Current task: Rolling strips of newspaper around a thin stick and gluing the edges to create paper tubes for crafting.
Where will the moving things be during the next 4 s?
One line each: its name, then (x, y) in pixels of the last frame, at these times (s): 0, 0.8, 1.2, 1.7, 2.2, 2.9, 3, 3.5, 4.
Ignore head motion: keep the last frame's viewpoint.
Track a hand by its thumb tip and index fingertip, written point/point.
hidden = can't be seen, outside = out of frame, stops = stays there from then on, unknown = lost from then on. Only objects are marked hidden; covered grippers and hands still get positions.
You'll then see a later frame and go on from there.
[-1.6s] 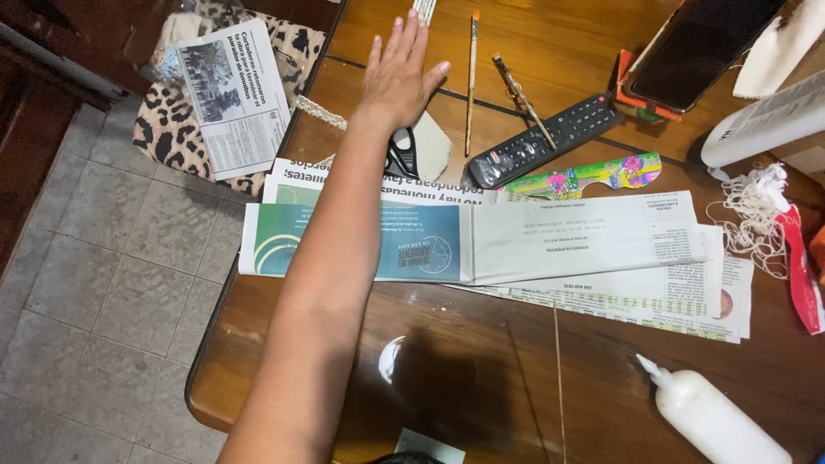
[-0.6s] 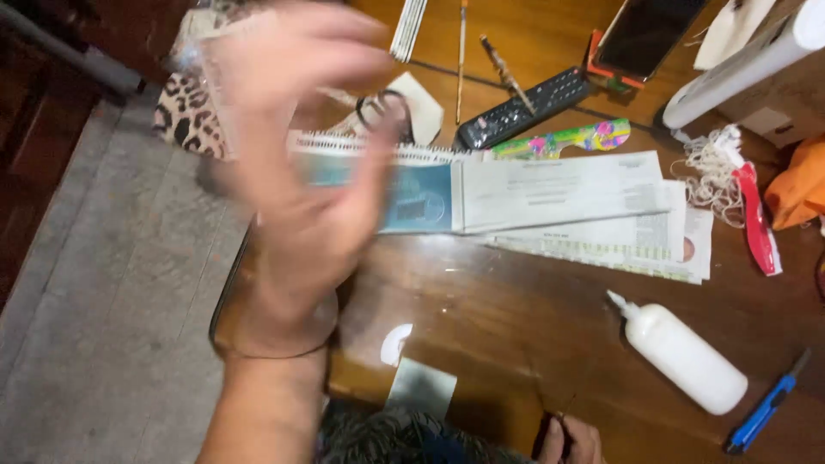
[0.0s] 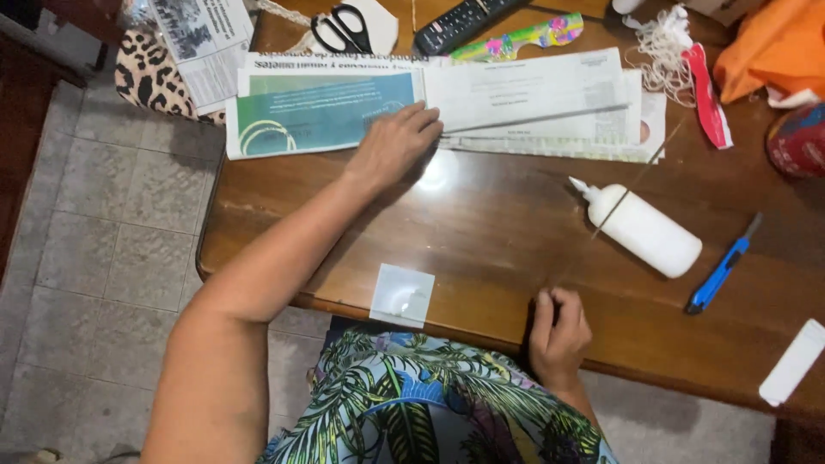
teal and white newspaper strip: (424, 103) (339, 213) (339, 212) (342, 214) (326, 220) stops
thin wooden skewer: (615, 209) (585, 249) (513, 252) (495, 258) (493, 272) (496, 277) stops
left hand: (427, 136)/(435, 125) (328, 253)/(336, 249) (350, 257)/(351, 245) (467, 279)/(475, 271) (483, 271)/(482, 268) (481, 273)/(482, 273) (479, 272)/(483, 273) (476, 274)/(491, 276) (478, 277)/(493, 277)
right hand: (546, 300)/(549, 296) (603, 260)/(597, 251) (603, 270)/(592, 262) (581, 260)/(570, 256) (518, 279)/(524, 265) (523, 275)/(525, 274) (522, 272)/(525, 273) stops

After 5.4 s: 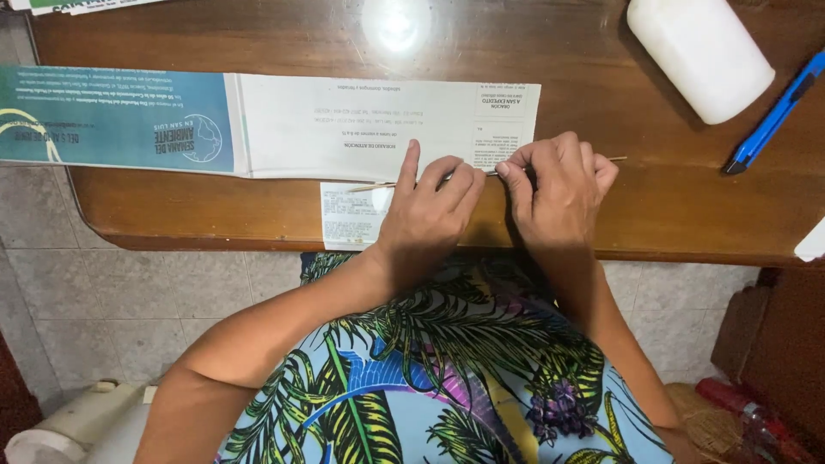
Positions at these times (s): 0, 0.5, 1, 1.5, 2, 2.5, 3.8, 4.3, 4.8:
thin wooden skewer: (490, 174) (490, 170) (492, 168) (503, 165) (499, 165) (487, 166) (463, 169) (462, 163) (462, 162)
left hand: (471, 180)/(477, 173) (468, 175)/(477, 167) (464, 179)/(470, 168) (461, 181)/(476, 164) (464, 175)/(477, 164) (463, 173)/(474, 163) (447, 175)/(433, 119) (420, 155)/(391, 95) (415, 150)/(384, 91)
right hand: (499, 163)/(520, 169) (499, 155)/(523, 163) (502, 175)/(515, 163) (608, 149)/(603, 149) (597, 148)/(599, 152) (577, 152)/(578, 152) (480, 204)/(477, 165) (464, 202)/(475, 156) (464, 203)/(463, 157)

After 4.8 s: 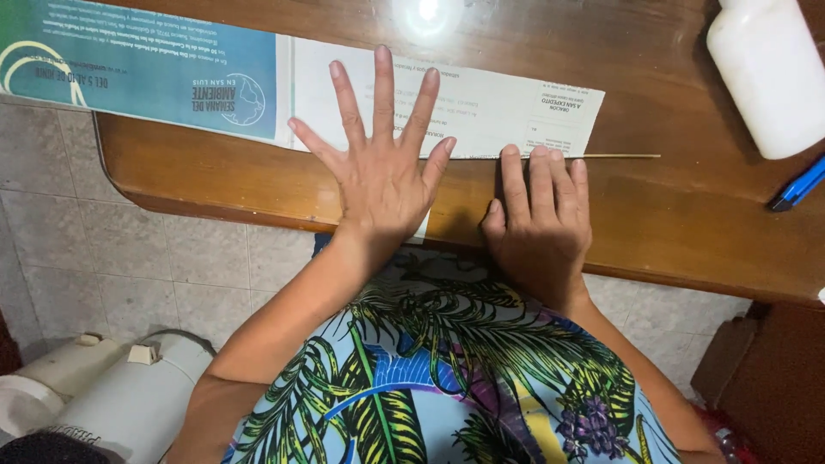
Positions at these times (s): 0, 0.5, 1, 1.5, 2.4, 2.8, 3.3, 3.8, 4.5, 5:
thin wooden skewer: (505, 157) (505, 153) (507, 151) (511, 147) (515, 132) (517, 130) (511, 129) stops
left hand: (461, 139)/(435, 71) (435, 123)/(407, 58) (398, 109)/(370, 45) (373, 98)/(321, 37) (346, 87)/(281, 33) (320, 85)/(273, 29) (253, 87)/(270, 44) (292, 131)/(286, 135) (272, 135)/(283, 133) (289, 140)/(276, 129)
right hand: (500, 200)/(508, 152) (503, 188)/(506, 147) (497, 192)/(500, 148) (489, 188)/(504, 142) (485, 177)/(497, 124) (485, 179)/(494, 128) (477, 169)/(487, 127) (476, 168)/(488, 125) (486, 157)/(489, 118) (480, 161)/(488, 123)

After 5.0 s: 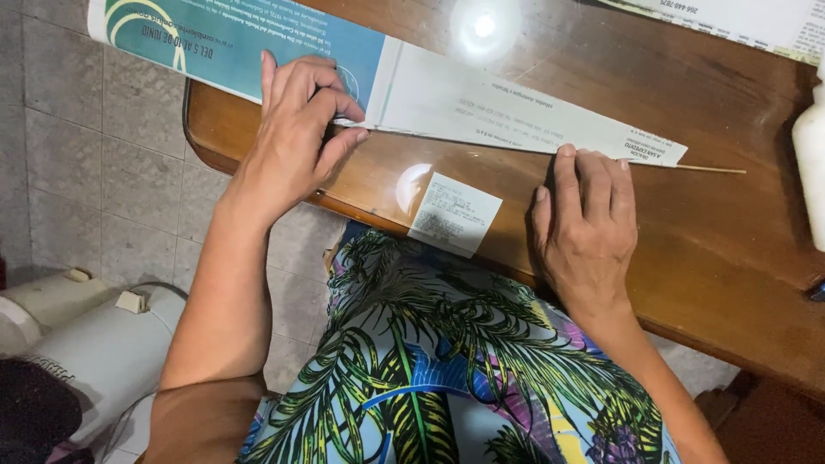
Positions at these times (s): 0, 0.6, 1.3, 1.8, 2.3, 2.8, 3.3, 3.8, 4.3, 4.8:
left hand: (365, 129)/(355, 117) (347, 130)/(342, 111) (361, 132)/(355, 124) (366, 132)/(360, 126) (359, 137)/(362, 124) (362, 138)/(360, 131) stops
right hand: (548, 184)/(565, 149) (548, 184)/(565, 145) (545, 187)/(564, 152) (554, 190)/(563, 150) (547, 191)/(558, 150) (550, 191)/(555, 156) (552, 200)/(555, 157) (550, 201)/(554, 155) (553, 191)/(556, 151) (541, 198)/(537, 150)

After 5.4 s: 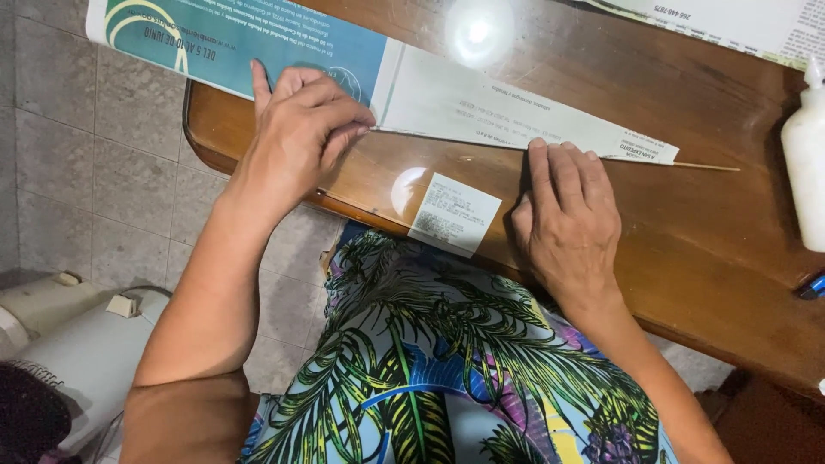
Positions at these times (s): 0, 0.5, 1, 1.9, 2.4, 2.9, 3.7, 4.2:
teal and white newspaper strip: (383, 84) (383, 84) (382, 83) (380, 56) (352, 3) (392, 80) (403, 71) (402, 63)
thin wooden skewer: (585, 155) (586, 151) (588, 151) (575, 153) (542, 178) (516, 234) (509, 241) (505, 233)
left hand: (370, 140)/(372, 124) (370, 127)/(372, 124) (363, 125)/(364, 119) (368, 81)/(359, 86) (335, 35)/(312, 4) (407, 124)/(366, 77) (425, 159)/(379, 90) (427, 150)/(413, 147)
right hand: (534, 189)/(536, 143) (528, 185)/(524, 141) (521, 182)/(526, 137) (509, 135)/(511, 129) (490, 131)/(482, 131) (471, 213)/(468, 204) (463, 221)/(463, 208) (461, 213)/(463, 198)

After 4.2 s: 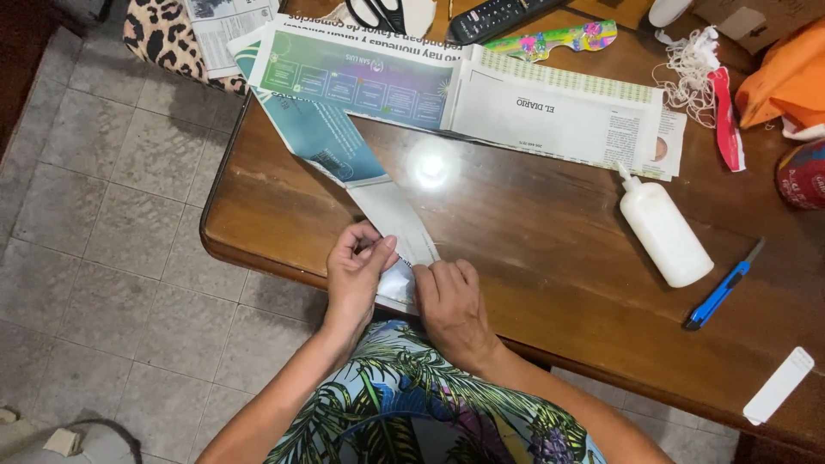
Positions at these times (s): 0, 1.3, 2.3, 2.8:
teal and white newspaper strip: (367, 182) (249, 125) (304, 139) (245, 146)
thin wooden skewer: (451, 294) (473, 255) (523, 254) (588, 254)
left hand: (389, 239)/(378, 238) (320, 182)/(283, 157) (372, 208)/(339, 182) (316, 186)/(284, 185)
right hand: (417, 282)/(417, 270) (524, 271)/(525, 270) (571, 264)/(560, 271) (693, 273)/(679, 258)

